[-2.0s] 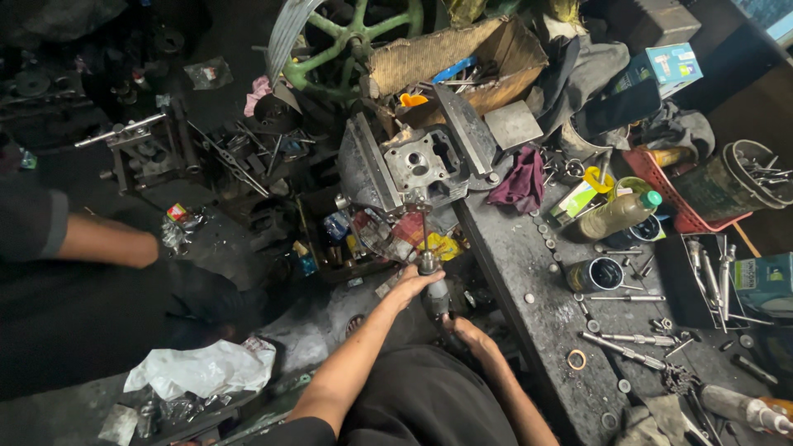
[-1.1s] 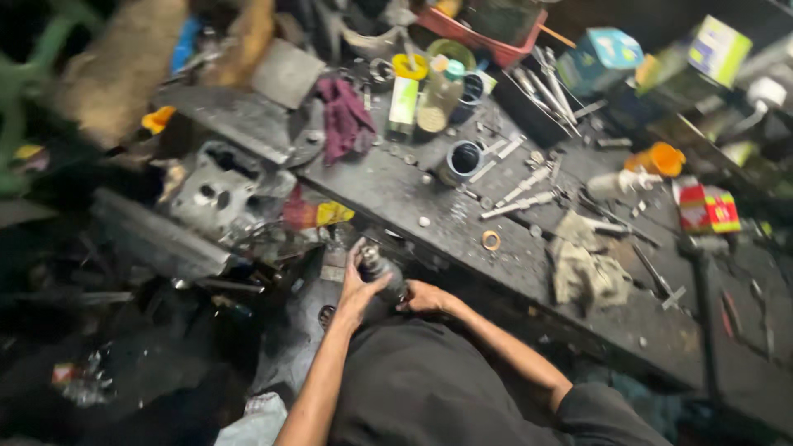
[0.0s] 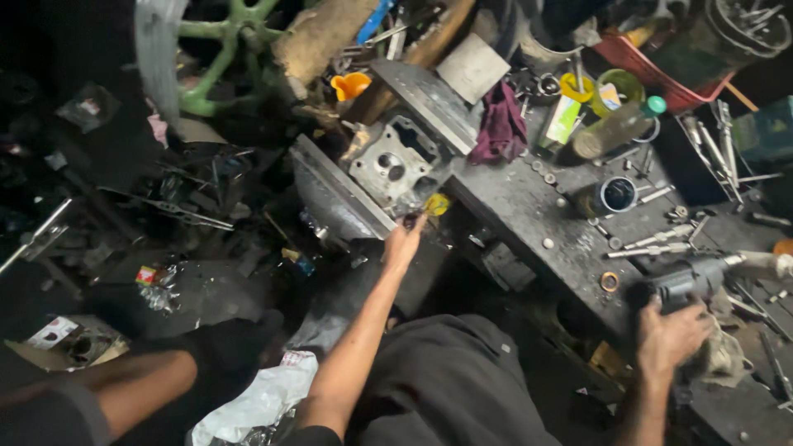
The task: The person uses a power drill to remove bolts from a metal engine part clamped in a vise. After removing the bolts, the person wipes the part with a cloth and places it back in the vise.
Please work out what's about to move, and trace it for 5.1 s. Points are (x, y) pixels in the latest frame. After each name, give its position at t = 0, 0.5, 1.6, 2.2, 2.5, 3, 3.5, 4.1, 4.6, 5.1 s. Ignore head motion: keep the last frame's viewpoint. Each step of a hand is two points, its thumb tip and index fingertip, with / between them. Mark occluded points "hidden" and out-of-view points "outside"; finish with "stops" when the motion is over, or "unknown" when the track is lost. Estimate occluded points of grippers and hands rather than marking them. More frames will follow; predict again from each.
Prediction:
left hand: (423, 215)/(411, 219) (409, 193)/(408, 195) (413, 157)/(406, 157) (415, 165)/(412, 165) (408, 160)/(408, 160) (414, 159)/(416, 161) (419, 165)/(421, 166) (413, 154)/(412, 153) (409, 159)/(406, 158) (426, 171)/(423, 171)
right hand: (650, 298)/(689, 301) (448, 202)/(443, 198) (420, 147)/(411, 150) (412, 148)/(398, 154) (408, 154)/(398, 150) (412, 142)/(394, 147) (415, 143)/(402, 147) (418, 152)/(408, 156) (421, 153)/(411, 154) (423, 132)/(404, 137)

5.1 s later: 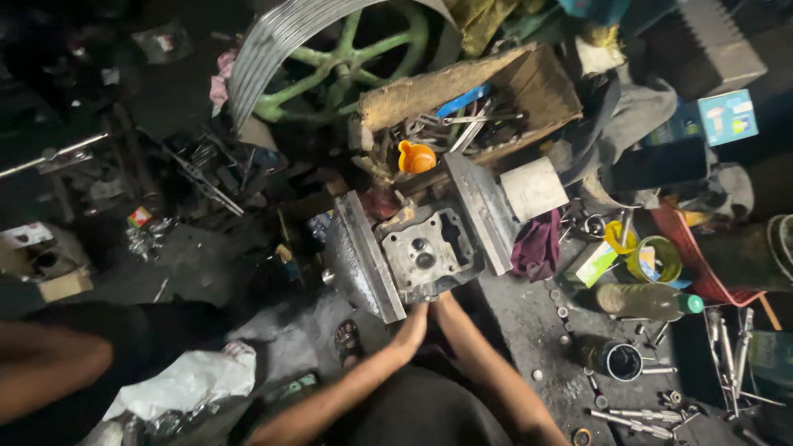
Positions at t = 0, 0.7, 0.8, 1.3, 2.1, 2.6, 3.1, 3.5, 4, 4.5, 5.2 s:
maroon cloth: (537, 247) (537, 247) (537, 247) (537, 247) (537, 247) (537, 247) (537, 247) (537, 247) (531, 262) (490, 342) (526, 378)
thin dark tube: hidden hidden hidden (394, 381) (552, 320) stops
steel engine valve: hidden hidden hidden hidden hidden hidden hidden (498, 298) (521, 440) (451, 391) (538, 436)
left hand: (423, 290)/(422, 282) (382, 305)/(382, 295) (363, 314)/(367, 306) (348, 345)/(350, 340) (405, 439)/(415, 419) (436, 342)/(444, 322) (428, 320)/(448, 296) (431, 354)/(467, 316) outside/(488, 445) (420, 395)/(437, 358) (517, 444)/(516, 415)
right hand: (435, 256)/(416, 248) (420, 299)/(411, 283) (404, 328)/(400, 320) (401, 399)/(407, 397) (472, 373)/(456, 346) (469, 337)/(443, 318) (480, 328)/(452, 314) (473, 331)/(466, 329) (572, 318)/(584, 304) (545, 387)/(533, 368) (592, 437)/(584, 412)

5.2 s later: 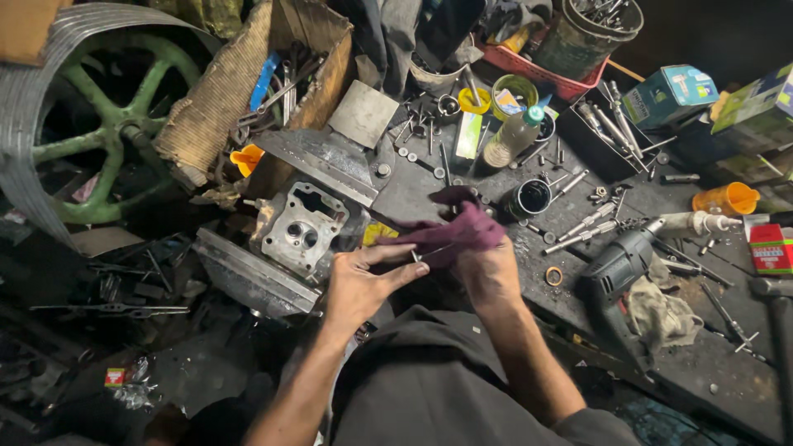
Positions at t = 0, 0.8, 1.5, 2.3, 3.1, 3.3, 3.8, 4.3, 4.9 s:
maroon cloth: (458, 230) (419, 329) (509, 253) (456, 231) (428, 200) (425, 202) (416, 204) (432, 209) (430, 214)
steel engine valve: (432, 251) (460, 281) (534, 247) (444, 271) (430, 229) (419, 216) (428, 210) (449, 211) (454, 212)
left hand: (418, 269)/(409, 250) (438, 290)/(429, 239) (432, 299)/(422, 269) (444, 289)/(442, 273) (429, 279)/(435, 277) (426, 249)/(417, 252) (431, 244)/(436, 240) (449, 256)/(449, 249) (476, 281)/(487, 260)
right hand: (472, 221)/(462, 209) (439, 267)/(427, 255) (540, 232)/(537, 222) (460, 245)/(459, 237) (452, 225)/(453, 184) (441, 243)/(445, 196) (450, 227)/(450, 204) (460, 229)/(462, 188) (469, 218)/(475, 188)

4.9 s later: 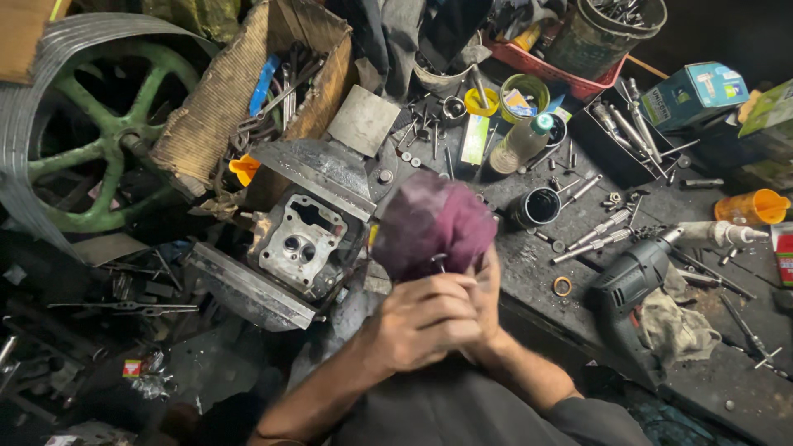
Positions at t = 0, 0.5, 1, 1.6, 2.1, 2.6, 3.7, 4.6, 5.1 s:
maroon cloth: (432, 225) (422, 241) (418, 292) (414, 235) (430, 298) (522, 251) (451, 223) (460, 278) (417, 328)
steel engine valve: (441, 264) (435, 267) (400, 289) (419, 278) (434, 270) (600, 206) (453, 259) (359, 111) (359, 111)
left hand: (463, 342)/(474, 322) (416, 291)/(440, 283) (382, 296)/(391, 271) (414, 268)/(402, 249) (427, 286)/(412, 243) (420, 319)/(420, 305) (438, 271)/(459, 264) (460, 270)/(475, 231) (374, 351)/(377, 308)
right hand: (464, 253)/(471, 219) (446, 245)/(431, 242) (421, 290)/(410, 286) (431, 236)/(413, 231) (419, 243)/(400, 263) (568, 213)/(537, 211) (475, 215)/(466, 215) (470, 296)/(469, 280) (419, 354)/(421, 340)

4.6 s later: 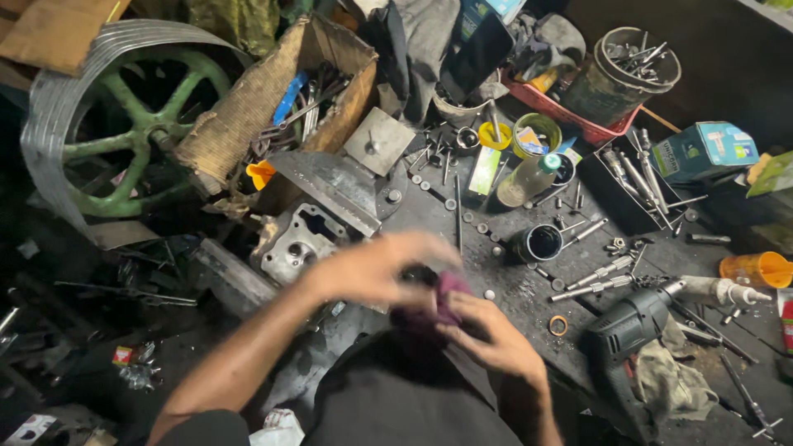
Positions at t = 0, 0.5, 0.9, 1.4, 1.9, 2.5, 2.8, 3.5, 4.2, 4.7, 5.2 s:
maroon cloth: (436, 310) (385, 356) (313, 383) (267, 309) (238, 288) (246, 281) (234, 280) (271, 288) (231, 270) (248, 289) (272, 336)
left hand: (430, 302)/(449, 266) (337, 374)/(346, 331) (281, 383)/(279, 365) (150, 308)/(144, 306) (160, 290)/(156, 288) (165, 288)/(158, 285) (165, 292)/(158, 290) (163, 297)/(157, 294) (184, 280)/(178, 277) (190, 281)/(184, 279) (252, 392)/(234, 369)
right hand: (444, 330)/(445, 313) (383, 382)/(388, 368) (338, 371)/(340, 358) (275, 327)/(259, 301) (259, 301)/(228, 285) (274, 295)/(241, 286) (266, 308)/(249, 284) (257, 328)/(250, 290) (238, 296)/(238, 265) (245, 315)/(239, 298) (286, 348)/(295, 345)

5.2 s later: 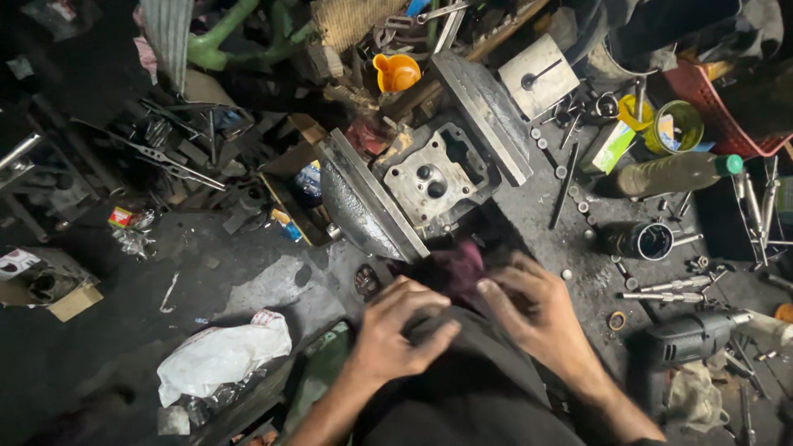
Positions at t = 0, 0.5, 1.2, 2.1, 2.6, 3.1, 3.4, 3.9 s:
maroon cloth: (461, 273) (466, 307) (475, 241) (471, 193) (449, 198) (437, 192) (480, 230) (488, 201)
left hand: (451, 327)/(438, 299) (471, 325)/(462, 325) (377, 201)/(395, 229) (368, 169)/(386, 198) (364, 180)/(381, 210) (373, 179)/(387, 209) (382, 167)/(396, 200) (398, 149)/(406, 184)
right hand: (484, 291)/(484, 289) (488, 337)/(497, 288) (480, 258)/(477, 236) (498, 216)/(463, 191) (487, 247)/(448, 212) (467, 221)/(448, 204) (485, 223)/(485, 189) (487, 199)/(468, 201)

